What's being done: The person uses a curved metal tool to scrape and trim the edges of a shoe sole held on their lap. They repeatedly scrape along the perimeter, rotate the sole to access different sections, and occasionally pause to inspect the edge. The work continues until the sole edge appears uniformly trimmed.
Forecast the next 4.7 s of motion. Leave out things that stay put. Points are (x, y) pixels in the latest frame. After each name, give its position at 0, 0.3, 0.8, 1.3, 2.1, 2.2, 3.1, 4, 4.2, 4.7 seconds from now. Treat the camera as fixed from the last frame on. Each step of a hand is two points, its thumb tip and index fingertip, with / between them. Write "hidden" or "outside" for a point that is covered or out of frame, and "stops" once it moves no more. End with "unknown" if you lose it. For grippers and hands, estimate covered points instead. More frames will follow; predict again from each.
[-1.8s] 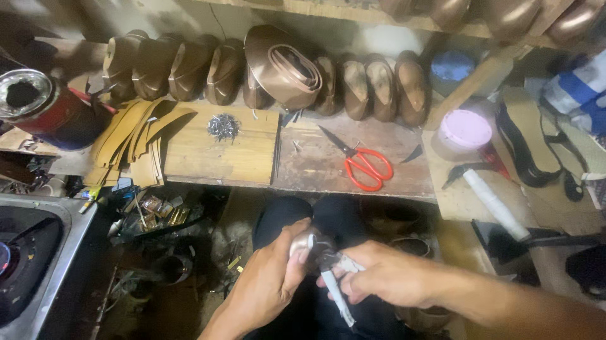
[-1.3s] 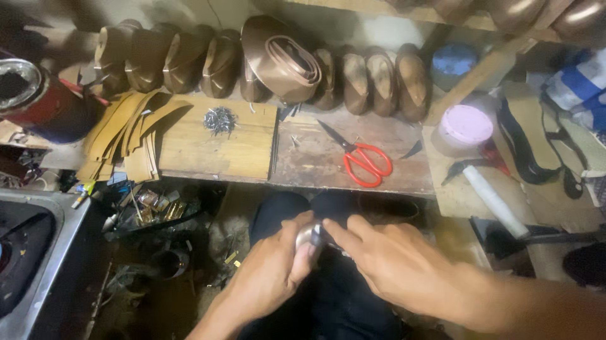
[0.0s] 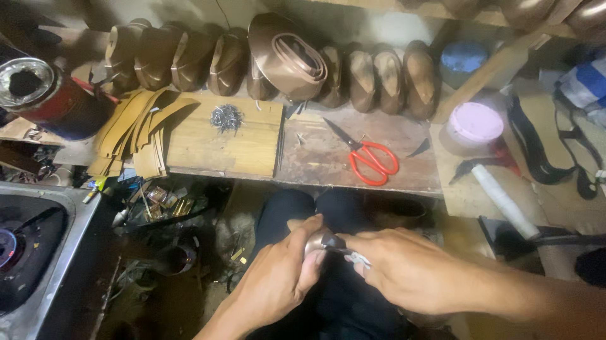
brown shoe on a last: (316, 247) (312, 240) (312, 241) (315, 242) (299, 244) (300, 241) (292, 240) (296, 249) (302, 252) (307, 250)
metal pincers with white-wrapped handles: (347, 252) (347, 249) (338, 215) (341, 275) (331, 248) (330, 249) (319, 247) (320, 259) (326, 265) (328, 278)
left hand: (318, 259)/(315, 223) (309, 243)/(309, 212) (309, 242)/(313, 211) (311, 250)/(311, 213) (302, 248)/(301, 212) (292, 246)/(300, 214) (287, 244)/(292, 209) (292, 249)/(294, 219) (297, 254)/(298, 226) (302, 261)/(301, 235)
right hand: (360, 276)/(338, 256) (353, 269)/(334, 249) (324, 232)/(323, 200) (347, 287)/(330, 282) (343, 262)/(326, 225) (337, 263)/(324, 225) (322, 258)/(316, 225) (324, 272)/(316, 236) (339, 285)/(324, 245) (334, 295)/(326, 258)

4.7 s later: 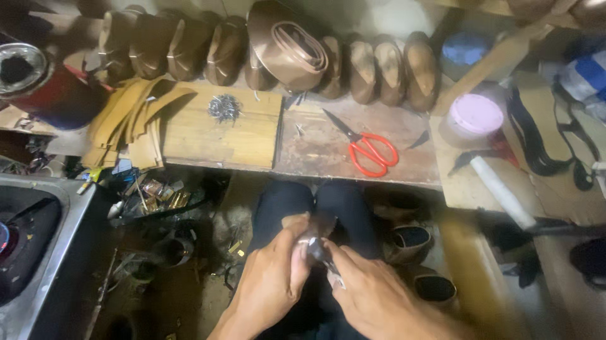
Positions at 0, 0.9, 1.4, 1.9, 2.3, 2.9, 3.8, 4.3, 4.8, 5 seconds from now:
brown shoe on a last: (309, 238) (313, 244) (312, 247) (311, 247) (314, 248) (319, 248) (310, 227) (297, 230) (324, 242) (329, 241)
metal pincers with white-wrapped handles: (329, 266) (315, 281) (312, 290) (313, 298) (314, 302) (307, 317) (312, 285) (291, 312) (315, 303) (315, 303)
white-handled hammer with curved metal head: (497, 187) (497, 187) (497, 187) (497, 187) (497, 187) (497, 187) (497, 187) (497, 187) (492, 178) (486, 174)
left hand: (304, 249)/(303, 224) (306, 260)/(308, 237) (303, 270)/(307, 242) (303, 274)/(307, 246) (308, 281)/(311, 252) (303, 284)/(310, 257) (282, 239)/(289, 224) (263, 232)/(276, 225) (332, 194)/(331, 191) (344, 189)/(345, 189)
right hand: (336, 283)/(328, 247) (324, 294)/(321, 259) (318, 307)/(318, 274) (317, 313)/(316, 278) (321, 315)/(321, 288) (329, 324)/(322, 330) (316, 280)/(312, 264) (302, 302)/(314, 297) (485, 184)/(499, 164) (483, 176)/(493, 155)

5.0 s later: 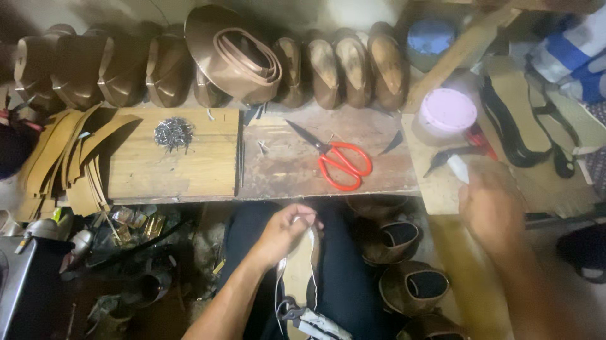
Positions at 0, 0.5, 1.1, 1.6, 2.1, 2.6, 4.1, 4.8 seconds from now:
brown shoe on a last: (299, 280) (292, 260) (283, 254) (283, 251) (283, 253) (284, 254) (248, 327) outside
white-handled hammer with curved metal head: (464, 176) (332, 248) (409, 235) (399, 232) (318, 224) (336, 234) (357, 327) (349, 303)
left hand: (311, 218)/(313, 215) (285, 189)/(308, 207) (279, 192)/(302, 211) (268, 187)/(301, 204) (261, 186)/(298, 194) (269, 187)/(304, 201) (216, 277)/(247, 286) (207, 295)/(247, 302)
right hand: (459, 187)/(467, 164) (331, 254)/(333, 236) (364, 223)/(365, 202) (347, 241)/(342, 208) (319, 237)/(317, 212) (328, 248)/(333, 231) (337, 315)/(347, 290) (345, 314)/(351, 284)

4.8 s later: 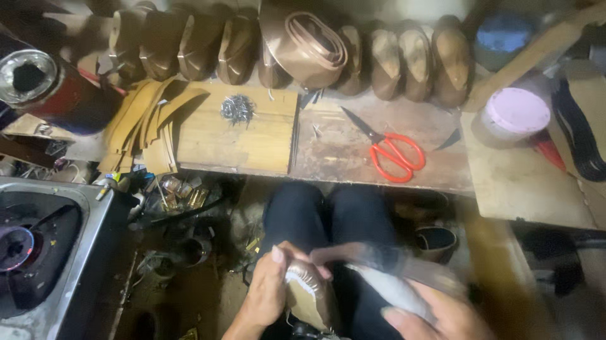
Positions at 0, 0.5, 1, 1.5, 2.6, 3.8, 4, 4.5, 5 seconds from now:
brown shoe on a last: (311, 300) (291, 294) (285, 290) (323, 254) (323, 249) (324, 261) (320, 266) (311, 281) (352, 265)
metal pincers with white-wrapped handles: (323, 312) (323, 312) (323, 312) (323, 312) (323, 312) (323, 312) (320, 309) (396, 311) hidden
white-handled hammer with curved metal head: (394, 287) (391, 314) (351, 292) (475, 303) (393, 246) (541, 201) stops
left hand: (277, 249)/(309, 264) (242, 242)/(273, 251) (228, 236)/(260, 244) (319, 186)/(338, 206) (325, 184)/(340, 203) (315, 195)/(333, 205) (307, 200)/(328, 207) (284, 205)/(310, 210) (289, 194)/(326, 184)
right hand: (393, 295)/(399, 269) (345, 302)/(350, 268) (334, 295)/(340, 270) (396, 288)/(401, 259) (383, 253)/(387, 229) (386, 302)/(379, 276) (346, 323)/(339, 298) (410, 317)/(397, 299) (343, 287)/(338, 278)

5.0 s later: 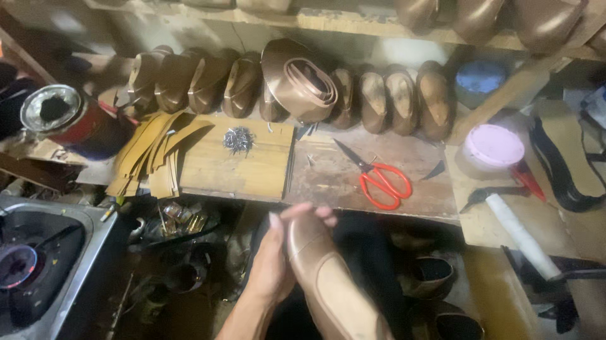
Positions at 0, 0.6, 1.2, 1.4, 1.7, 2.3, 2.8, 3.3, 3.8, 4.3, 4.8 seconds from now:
brown shoe on a last: (329, 281) (316, 279) (351, 305) (353, 311) (361, 319) (365, 322) (373, 322) (372, 328) (354, 316) (320, 305) (326, 314)
left hand: (275, 215)/(309, 207) (281, 222)/(308, 220) (335, 322)/(340, 255) (332, 319)/(347, 255) (360, 313)/(356, 257) (357, 290)/(360, 259) (370, 290)/(372, 259) (371, 292)/(374, 264) (350, 287)/(346, 250) (327, 275)/(317, 242) (334, 292)/(326, 246)
right hand: (330, 313)/(327, 304) (339, 319)/(340, 307) (361, 298)/(350, 257) (363, 298)/(357, 262) (374, 297)/(373, 273) (388, 294)/(376, 273) (392, 285)/(392, 268) (395, 297)/(389, 277) (395, 316)/(395, 298) outside/(392, 336) outside/(405, 314)

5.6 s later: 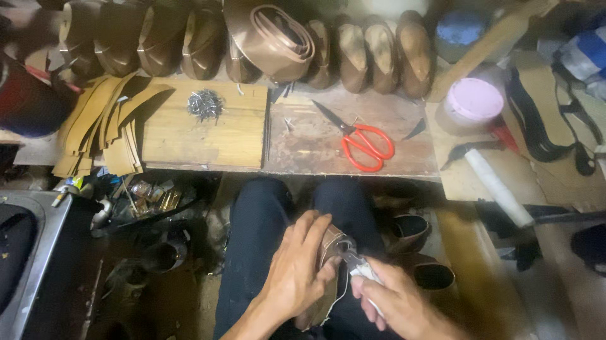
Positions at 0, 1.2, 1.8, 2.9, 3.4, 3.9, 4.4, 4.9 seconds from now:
brown shoe on a last: (324, 278) (283, 263) (293, 256) (295, 266) (302, 267) (323, 264) (335, 263) (328, 300)
metal pincers with white-wrapped handles: (362, 274) (229, 115) (328, 257) (325, 259) (341, 268) (366, 273) (379, 275) (387, 337)
left hand: (333, 263)/(327, 216) (286, 243)/(275, 203) (299, 250)/(290, 205) (298, 248)/(288, 207) (297, 258)/(296, 217) (322, 268)/(324, 227) (330, 268)/(335, 228) (321, 320)/(327, 263)
right hand: (361, 282)/(361, 291) (252, 131)/(249, 121) (339, 265)/(327, 266) (325, 264)/(318, 263) (350, 275)/(329, 265) (372, 276)/(356, 281) (374, 279)/(361, 280) (372, 331)/(366, 319)

